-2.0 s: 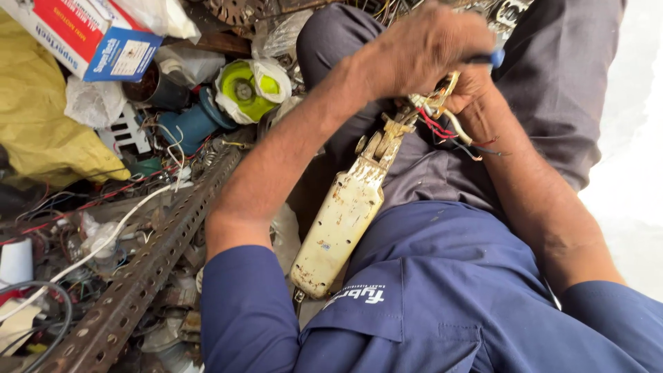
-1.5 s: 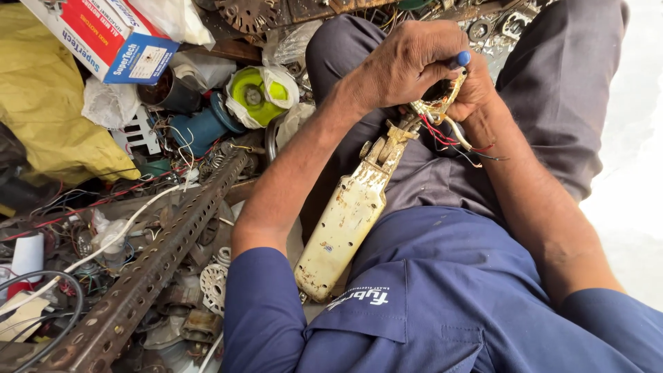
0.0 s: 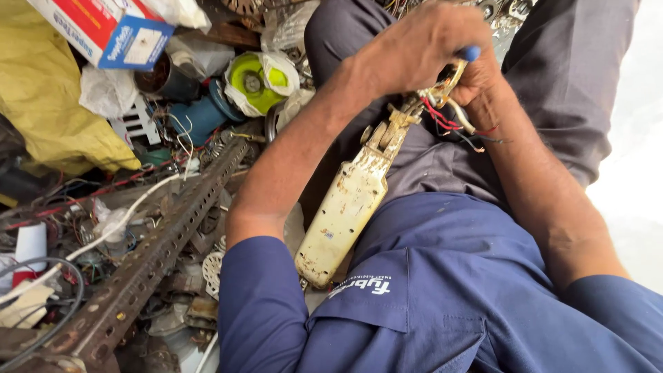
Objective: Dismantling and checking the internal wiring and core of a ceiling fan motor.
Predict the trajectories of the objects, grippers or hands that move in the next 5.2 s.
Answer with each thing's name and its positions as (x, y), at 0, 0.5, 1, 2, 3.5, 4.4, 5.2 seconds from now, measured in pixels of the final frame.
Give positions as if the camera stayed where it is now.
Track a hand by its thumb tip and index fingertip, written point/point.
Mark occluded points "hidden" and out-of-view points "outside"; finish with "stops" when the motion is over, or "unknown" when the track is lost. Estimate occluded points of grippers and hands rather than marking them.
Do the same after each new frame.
fan motor stator with cream mounting arm: (440, 80) (445, 70) (445, 70) (445, 71) (443, 84) (437, 88) (428, 89)
blue-handled screwdriver: (466, 54) (456, 45) (439, 38) hidden (412, 177) (407, 166) (388, 155)
left hand: (463, 61)/(479, 47) (459, 48)/(471, 31) (449, 53)/(439, 35) unknown
right hand: (445, 29)/(429, 37) (452, 18)/(427, 30) (450, 39)/(421, 37) (454, 34)/(422, 21) (470, 58)/(431, 48) (459, 60)/(420, 45) (439, 60)/(416, 49)

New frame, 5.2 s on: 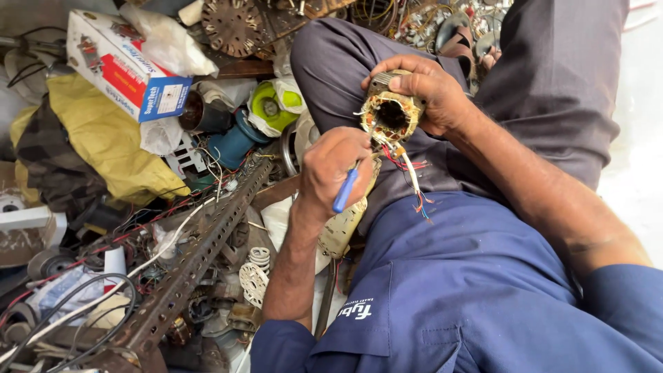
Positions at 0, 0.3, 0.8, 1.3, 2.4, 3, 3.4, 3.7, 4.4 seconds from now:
fan motor stator with cream mounting arm: (392, 110) (392, 110) (387, 106) (388, 105) (398, 113) (409, 82) (397, 92) (386, 99) (389, 110)
blue-handled screwdriver: (348, 184) (371, 180) (325, 174) (354, 144) (237, 206) (305, 189) (307, 191) stops
metal rotor with shaft: (291, 238) (291, 238) (291, 238) (291, 238) (291, 238) (291, 230) (291, 224) (291, 220) (293, 232)
left hand: (366, 155)/(362, 152) (384, 162)/(378, 156) (347, 145)/(342, 148) (362, 129)/(350, 129) (265, 188)/(256, 188) (299, 216)/(300, 211) (302, 214)/(298, 208) (310, 219)/(304, 217) (301, 237)/(282, 226)
right hand: (394, 82)/(375, 74) (395, 84)/(375, 75) (393, 78)/(376, 75) (394, 73)/(379, 71) (414, 78)/(388, 73) (421, 51)/(392, 59) (406, 63)/(379, 63) (395, 69)/(368, 69) (399, 84)/(369, 75)

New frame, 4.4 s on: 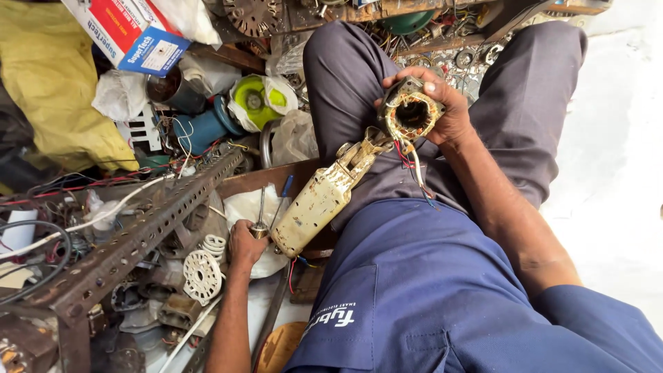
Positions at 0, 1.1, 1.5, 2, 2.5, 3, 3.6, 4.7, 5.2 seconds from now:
metal rotor with shaft: (259, 229) (346, 168) (388, 133) (402, 119) (413, 105) (408, 107) (403, 109) hidden hidden
left hand: (265, 236)/(247, 221) (350, 184)/(332, 149) (391, 146)/(392, 115) (401, 137)/(406, 117) (409, 131)/(410, 120) (409, 131)/(408, 124) (400, 122)/(395, 109) (401, 117)/(408, 117) (406, 127)/(416, 102)

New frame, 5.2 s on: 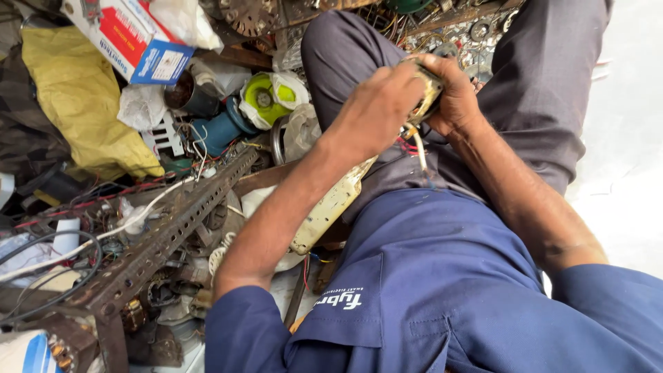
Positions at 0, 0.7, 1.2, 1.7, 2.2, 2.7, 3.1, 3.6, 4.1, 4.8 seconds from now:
fan motor stator with cream mounting arm: (423, 91) (414, 91) (413, 92) (417, 92) (416, 93) (420, 93) (439, 83) (464, 65) (468, 65) (476, 77)
metal rotor with shaft: hidden (400, 100) (403, 105) (406, 106) (406, 103) (414, 99) (432, 92) (459, 59) (463, 59) hidden
left hand: (408, 112)/(415, 85) (428, 117)/(369, 64) (429, 139)/(370, 74) (405, 133)/(405, 85) (401, 119)/(405, 81) (409, 115)/(408, 92) (422, 105)/(428, 78) (461, 84)/(469, 24) (457, 74)/(467, 46) (465, 65)/(475, 59)
right hand: (432, 57)/(410, 59) (457, 40)/(405, 56) (454, 40)/(402, 57) (438, 51)/(405, 59) (425, 60)/(408, 57) (425, 61)/(407, 58) (448, 50)/(425, 43) (481, 31)/(460, 29) (480, 31)/(463, 31) (482, 44)/(457, 40)

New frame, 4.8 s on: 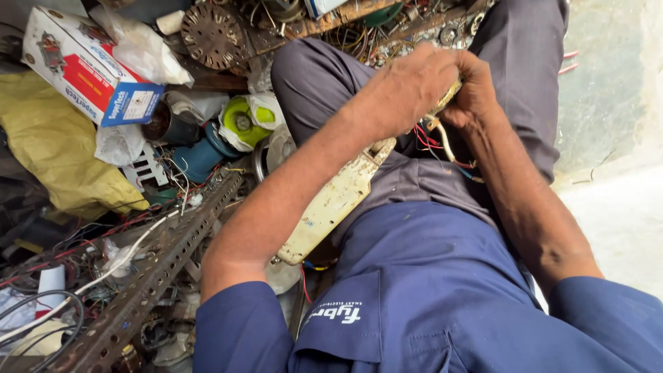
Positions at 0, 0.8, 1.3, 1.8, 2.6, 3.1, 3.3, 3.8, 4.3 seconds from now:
fan motor stator with cream mounting arm: (445, 90) (447, 84) (444, 73) (440, 77) (432, 84) (431, 86) (428, 84) stops
metal rotor with shaft: hidden hidden (444, 73) (440, 77) (432, 84) stops
white and blue packet with QR code: (327, 5) (327, 5) (327, 5) (327, 5) (327, 5) (327, 5) (327, 5) outside outside
left hand: (432, 85)/(440, 80) (434, 90)/(437, 86) (279, 137)/(249, 100) (299, 259)/(278, 243) (260, 161)/(245, 139) (342, 27)/(331, 0) (389, 3)/outside outside outside
right hand: (447, 58)/(423, 55) (445, 53)/(428, 51) (467, 41)/(438, 40) unknown

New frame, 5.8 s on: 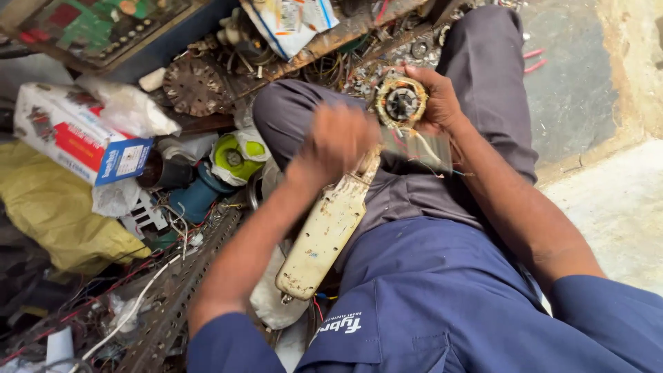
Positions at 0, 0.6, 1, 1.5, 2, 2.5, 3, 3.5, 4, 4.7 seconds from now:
grey metal rod tool: (406, 147) (392, 116) (398, 109) (355, 112) (275, 248) hidden hidden hidden hidden hidden
left hand: (373, 136)/(360, 141) (380, 134)/(356, 131) (388, 128)/(365, 126) (350, 135)/(337, 132) (275, 257)/(271, 256) (261, 223)/(257, 223) (408, 91)/(387, 100) (397, 100)/(396, 97) (406, 102)/(393, 90) (394, 103)/(394, 98)

